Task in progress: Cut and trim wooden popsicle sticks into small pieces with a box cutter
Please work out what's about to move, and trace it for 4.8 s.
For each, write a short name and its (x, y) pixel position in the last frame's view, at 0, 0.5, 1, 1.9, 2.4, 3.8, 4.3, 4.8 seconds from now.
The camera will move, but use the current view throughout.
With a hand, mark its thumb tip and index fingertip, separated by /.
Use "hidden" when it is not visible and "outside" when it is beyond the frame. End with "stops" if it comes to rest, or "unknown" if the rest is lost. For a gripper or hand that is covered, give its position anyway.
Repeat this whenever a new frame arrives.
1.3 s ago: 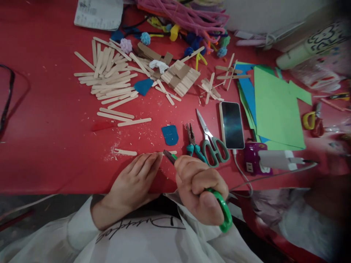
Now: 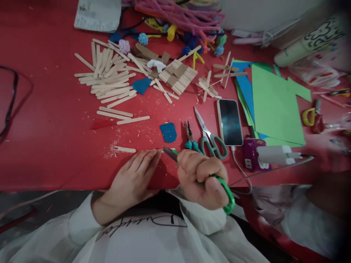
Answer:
green box cutter: (207, 179) (208, 179) (202, 177) (201, 177) (200, 173) (199, 183) (209, 188) (201, 183)
right hand: (207, 181)/(201, 189) (205, 179)/(199, 187) (201, 175)/(195, 185) (201, 176)/(194, 185) (201, 174)/(196, 184) (189, 181)/(186, 188) (208, 189)/(201, 193) (198, 184)/(194, 190)

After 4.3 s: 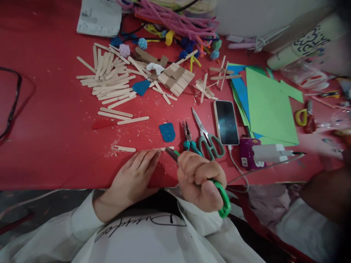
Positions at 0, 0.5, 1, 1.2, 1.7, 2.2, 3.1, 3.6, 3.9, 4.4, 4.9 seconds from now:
green box cutter: (206, 181) (199, 176) (198, 173) (199, 173) (197, 174) (201, 168) (203, 173) (200, 169) (206, 171) (226, 184) (219, 174)
left hand: (157, 179)/(160, 152) (158, 179)/(159, 152) (158, 181)/(159, 152) (158, 180)/(159, 152) (158, 180)/(159, 152) (159, 179)/(159, 153) (158, 182)/(159, 152) (158, 181)/(159, 153) (159, 183)/(159, 153) (162, 189)/(166, 154) (158, 178)/(157, 157)
right hand: (205, 181)/(199, 187) (196, 177)/(192, 184) (197, 173)/(193, 181) (197, 174)/(194, 182) (198, 175)/(192, 183) (196, 166)/(192, 175) (203, 171)/(197, 179) (195, 169)/(191, 179) (210, 166)/(205, 176) (221, 174)/(215, 181) (199, 165)/(197, 158)

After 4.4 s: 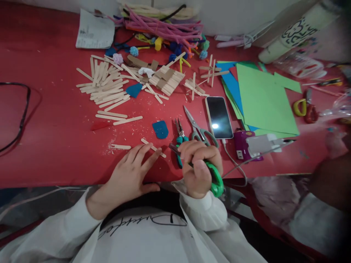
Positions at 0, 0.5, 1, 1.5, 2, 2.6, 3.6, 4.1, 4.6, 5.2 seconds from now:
green box cutter: (203, 168) (205, 163) (197, 163) (190, 163) (188, 164) (187, 160) (176, 171) (177, 167) stops
left hand: (157, 183)/(158, 150) (152, 173)/(150, 154) (143, 154)/(151, 145) (153, 175)/(153, 154) (151, 175)/(151, 151) (153, 173)/(153, 152) stops
right hand: (198, 159)/(195, 167) (186, 156)/(185, 150) (179, 158)/(176, 151) (172, 154)/(169, 151) (172, 155)/(167, 153) (187, 162)/(185, 159) (168, 174)/(174, 178) (173, 170)/(176, 174) (175, 172)/(179, 176) (174, 171)/(176, 173)

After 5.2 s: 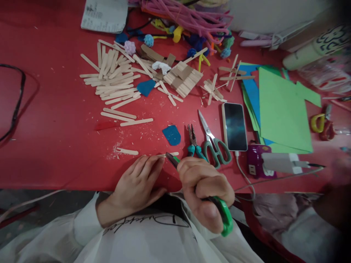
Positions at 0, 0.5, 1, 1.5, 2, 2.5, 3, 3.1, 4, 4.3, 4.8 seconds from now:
green box cutter: (207, 198) (208, 182) (210, 195) (210, 196) (207, 193) (209, 191) (214, 205) (214, 202) (207, 197) (206, 190) (213, 202)
left hand: (164, 183)/(163, 160) (165, 184)/(162, 160) (164, 184)/(162, 160) (164, 184)/(163, 161) (165, 184)/(162, 159) (165, 184)/(162, 160) (164, 184)/(162, 160) (164, 185)/(162, 160) (165, 185)/(163, 160) (165, 184)/(162, 160) (160, 172)/(162, 158)
right hand: (205, 207)/(201, 202) (206, 184)/(205, 189) (211, 203)/(209, 202) (208, 203)/(205, 201) (204, 201)/(201, 199) (203, 196)/(200, 196) (214, 211)/(209, 209) (214, 210)/(208, 209) (203, 201)/(200, 200) (198, 192)/(196, 195) (209, 200)/(205, 202)

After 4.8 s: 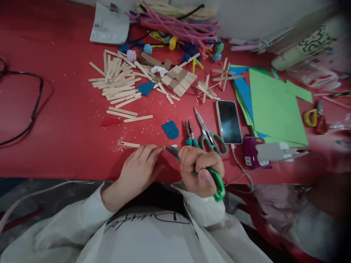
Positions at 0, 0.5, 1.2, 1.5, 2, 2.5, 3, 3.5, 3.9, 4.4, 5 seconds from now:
green box cutter: (201, 172) (206, 177) (234, 141) (172, 126) (162, 125) stops
wooden popsicle stick: (163, 148) (162, 149) (168, 98) (161, 74) (72, 3) (159, 84) (156, 85) (137, 79) (146, 75) (146, 80) (148, 82)
scissors with gray-green handles: (207, 132) (207, 132) (207, 132) (207, 132) (207, 132) (203, 132) (217, 143) (150, 138) (151, 138) stops
left hand: (159, 162)/(161, 149) (159, 147)/(152, 151) (164, 107)/(162, 108) (160, 82)/(158, 85) (85, 29)/(83, 33) (162, 88)/(152, 93) (153, 95)/(148, 97) (141, 78)/(136, 86) (141, 85)/(137, 88) (137, 86)/(136, 87) (139, 86)/(140, 89)
right hand: (198, 170)/(196, 176) (199, 176)/(195, 177) (231, 137)/(223, 131) (171, 121)/(165, 118) (172, 130)/(167, 122) (208, 142)/(208, 139) (245, 162)/(205, 133) (156, 147)/(124, 137) (153, 144)/(133, 134) (155, 147)/(137, 139) (154, 145)/(138, 140)

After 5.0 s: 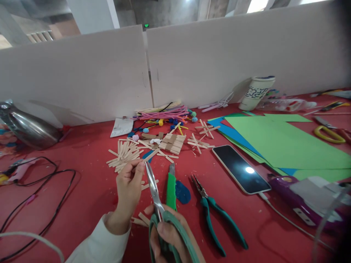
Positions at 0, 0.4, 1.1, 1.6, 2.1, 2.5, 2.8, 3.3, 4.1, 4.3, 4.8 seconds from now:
wooden popsicle stick: (149, 157) (150, 160) (148, 164) (150, 165) (151, 165) (152, 163) (151, 161) stops
scissors with gray-green handles: (160, 210) (161, 210) (160, 215) (163, 218) (164, 218) (164, 218) (164, 215) (165, 213) (164, 214) (164, 213) (164, 217)
left hand: (142, 163)/(144, 163) (144, 164)/(146, 165) (140, 166)/(144, 170) (143, 167)/(146, 173) (143, 167)/(146, 172) (142, 165)/(146, 169) (141, 163)/(145, 167) (146, 164)/(147, 168) (154, 165)/(150, 163) (156, 166)/(150, 165) (155, 167)/(149, 167)
right hand: (159, 219)/(147, 214) (157, 219)/(146, 217) (154, 220)/(146, 220) (153, 223)/(147, 222) (154, 221)/(147, 222) (155, 222)/(147, 219) (157, 219)/(149, 219) (169, 217)/(153, 217) (169, 216)/(153, 215) (169, 216)/(152, 216) (170, 218)/(152, 219)

